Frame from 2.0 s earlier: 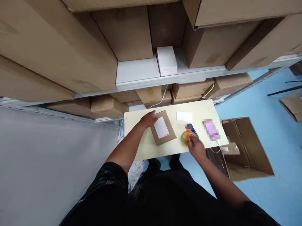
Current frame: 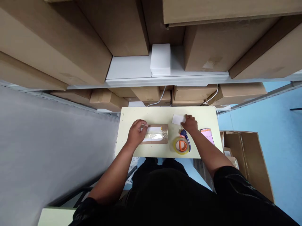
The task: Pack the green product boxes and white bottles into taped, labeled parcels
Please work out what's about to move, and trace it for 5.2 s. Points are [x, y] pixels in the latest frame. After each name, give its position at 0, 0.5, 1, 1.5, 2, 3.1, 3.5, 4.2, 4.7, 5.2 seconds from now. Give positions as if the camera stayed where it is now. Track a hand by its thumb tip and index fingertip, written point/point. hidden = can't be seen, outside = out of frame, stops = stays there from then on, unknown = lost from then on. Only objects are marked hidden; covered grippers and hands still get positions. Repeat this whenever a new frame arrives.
white adhesive label: [179, 119] [180, 120] [181, 120] [182, 120] [182, 119] [180, 119] [182, 120] [183, 118] [184, 119] [167, 115]
left hand: [146, 126]/[148, 125] [142, 128]/[144, 128] [169, 120]/[170, 119] [173, 119]/[173, 121] [173, 118]/[173, 120] [181, 109]/[181, 108] [180, 121]/[177, 121] [184, 121]/[180, 121] [183, 122]/[179, 120] [168, 115]/[167, 114]
right hand: [182, 122]/[184, 116] [186, 120]/[186, 121] [190, 120]/[190, 116] [191, 126]/[188, 125] [188, 126]/[187, 125] [186, 124]/[186, 118] [187, 123]/[185, 120] [187, 121]/[185, 116] [190, 121]/[188, 120] [178, 120]/[175, 115]

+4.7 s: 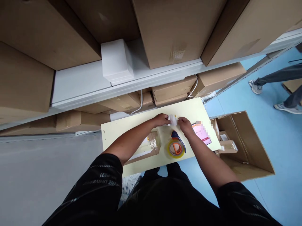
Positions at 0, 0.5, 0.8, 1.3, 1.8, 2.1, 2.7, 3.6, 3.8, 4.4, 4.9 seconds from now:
white adhesive label: [173, 120] [154, 121] [153, 123] [142, 125] [109, 155] outside outside outside outside outside outside
left hand: [172, 123]/[168, 123] [154, 121]/[153, 120] [151, 120]/[149, 122] [137, 124]/[136, 126] [99, 180]/[109, 165] outside unknown
right hand: [179, 121]/[177, 119] [167, 123]/[162, 118] [165, 125]/[160, 118] [165, 125]/[161, 118] [111, 161]/[120, 151] outside/[58, 201] outside outside outside outside outside

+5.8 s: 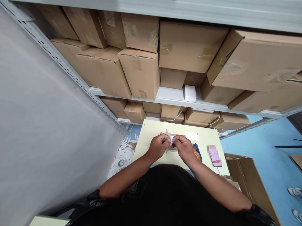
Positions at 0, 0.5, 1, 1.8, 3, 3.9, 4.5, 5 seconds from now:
flat brown cardboard parcel: [172, 147] [172, 147] [172, 147] [173, 141] [228, 143] hidden hidden hidden
white adhesive label: [169, 139] [173, 134] [168, 134] [173, 140] [228, 143] hidden hidden hidden
left hand: [170, 141]/[168, 143] [123, 151]/[123, 153] unknown
right hand: [173, 139]/[173, 143] [180, 132]/[180, 134] [176, 139]/[177, 139] [181, 138]/[178, 138] [243, 154]/[243, 156] [282, 217]/[276, 217] [241, 155]/[237, 155] [191, 168]/[189, 165]

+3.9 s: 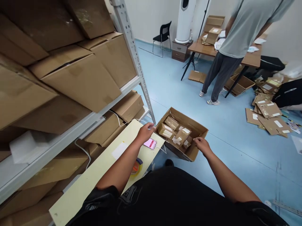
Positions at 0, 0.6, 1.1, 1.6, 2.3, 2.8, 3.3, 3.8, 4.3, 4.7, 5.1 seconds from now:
green product box with pink label: hidden hidden hidden hidden hidden hidden outside outside [92, 220] outside outside
white bottle with silver lid: hidden hidden hidden hidden hidden hidden outside outside [95, 213] [93, 215] [95, 216]
left hand: [155, 127]/[154, 125] [105, 192]/[106, 188] outside outside unknown
right hand: [194, 139]/[194, 141] [140, 145]/[142, 144] [112, 222]/[115, 215] outside outside unknown

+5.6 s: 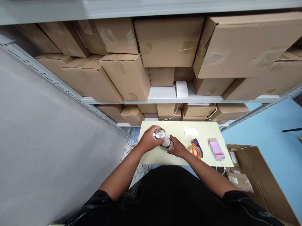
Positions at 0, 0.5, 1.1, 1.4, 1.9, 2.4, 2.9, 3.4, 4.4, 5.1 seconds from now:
green product box with pink label: [168, 146] [164, 160] [164, 160] [164, 160] [164, 160] [164, 160] [164, 160] [164, 160] [164, 160] [166, 146]
white bottle with silver lid: [163, 137] [164, 129] [162, 129] [164, 132] [165, 136] [165, 136] [167, 136] [167, 139] [179, 136] [174, 139]
left hand: [162, 139]/[162, 129] [153, 116]/[152, 112] [164, 126]/[162, 123] [161, 125]/[163, 123] [165, 129]/[165, 124] [167, 130]/[166, 126] [167, 128]/[164, 122] [166, 128]/[165, 124] [170, 147]/[171, 138] [168, 140]/[168, 142]
right hand: [168, 152]/[169, 136] [169, 136]/[165, 131] [164, 142]/[167, 131] [168, 140]/[165, 138] [167, 144]/[166, 138] [169, 142]/[168, 139] [169, 142]/[168, 137] [168, 142]/[167, 135] [178, 127]/[181, 123] [174, 138]/[179, 129]

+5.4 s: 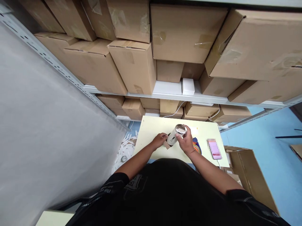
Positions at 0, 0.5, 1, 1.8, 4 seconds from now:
green product box with pink label: [167, 143] [170, 141] [170, 139] [170, 137] [142, 116]
white bottle with silver lid: [176, 135] [172, 139] [170, 140] [170, 139] [151, 118]
left hand: [169, 136]/[169, 138] [167, 136]/[168, 137] [165, 137]/[166, 136] [165, 135]/[167, 136] [148, 125]/[146, 119]
right hand: [176, 135]/[182, 125] [170, 143]/[172, 133] [175, 137]/[174, 134] [173, 135]/[173, 136] [150, 127]/[151, 121]

